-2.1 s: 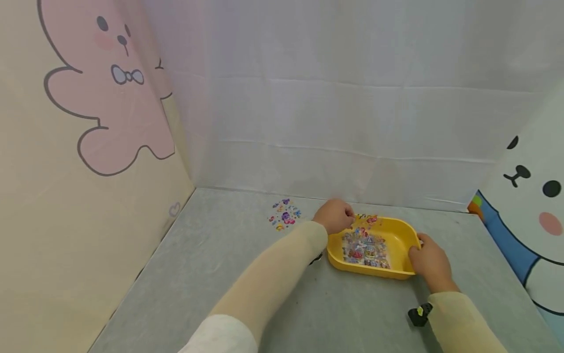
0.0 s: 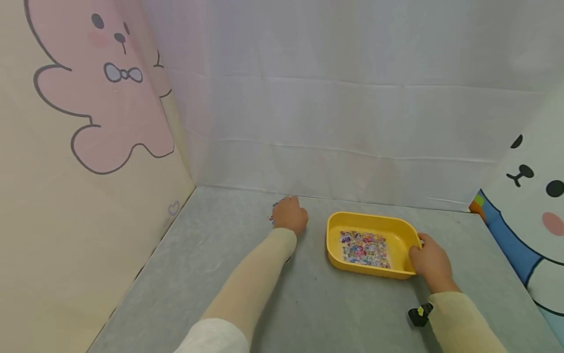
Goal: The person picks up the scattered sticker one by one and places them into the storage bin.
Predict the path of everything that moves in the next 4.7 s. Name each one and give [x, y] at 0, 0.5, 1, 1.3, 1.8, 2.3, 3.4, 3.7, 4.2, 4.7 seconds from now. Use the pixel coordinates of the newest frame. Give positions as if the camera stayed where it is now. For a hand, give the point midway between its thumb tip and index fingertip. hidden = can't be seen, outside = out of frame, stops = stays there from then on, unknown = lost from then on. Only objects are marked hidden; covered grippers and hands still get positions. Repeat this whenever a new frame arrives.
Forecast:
left hand: [296, 207] [280, 207] [269, 210] [268, 211] [268, 210] [267, 212] stops

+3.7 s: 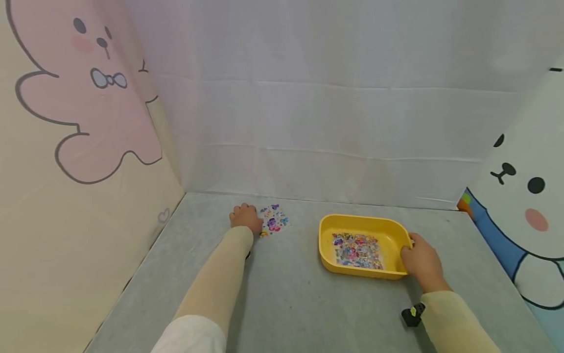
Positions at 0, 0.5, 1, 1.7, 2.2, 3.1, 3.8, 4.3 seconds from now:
clear sticker sheet with purple pony cartoons: [273, 220] [270, 219] [271, 219] [276, 215] [285, 216] [312, 218] [345, 223] [357, 230]
left hand: [256, 216] [253, 215] [256, 216] [260, 216] [268, 213] [296, 211] [329, 213] [343, 216]

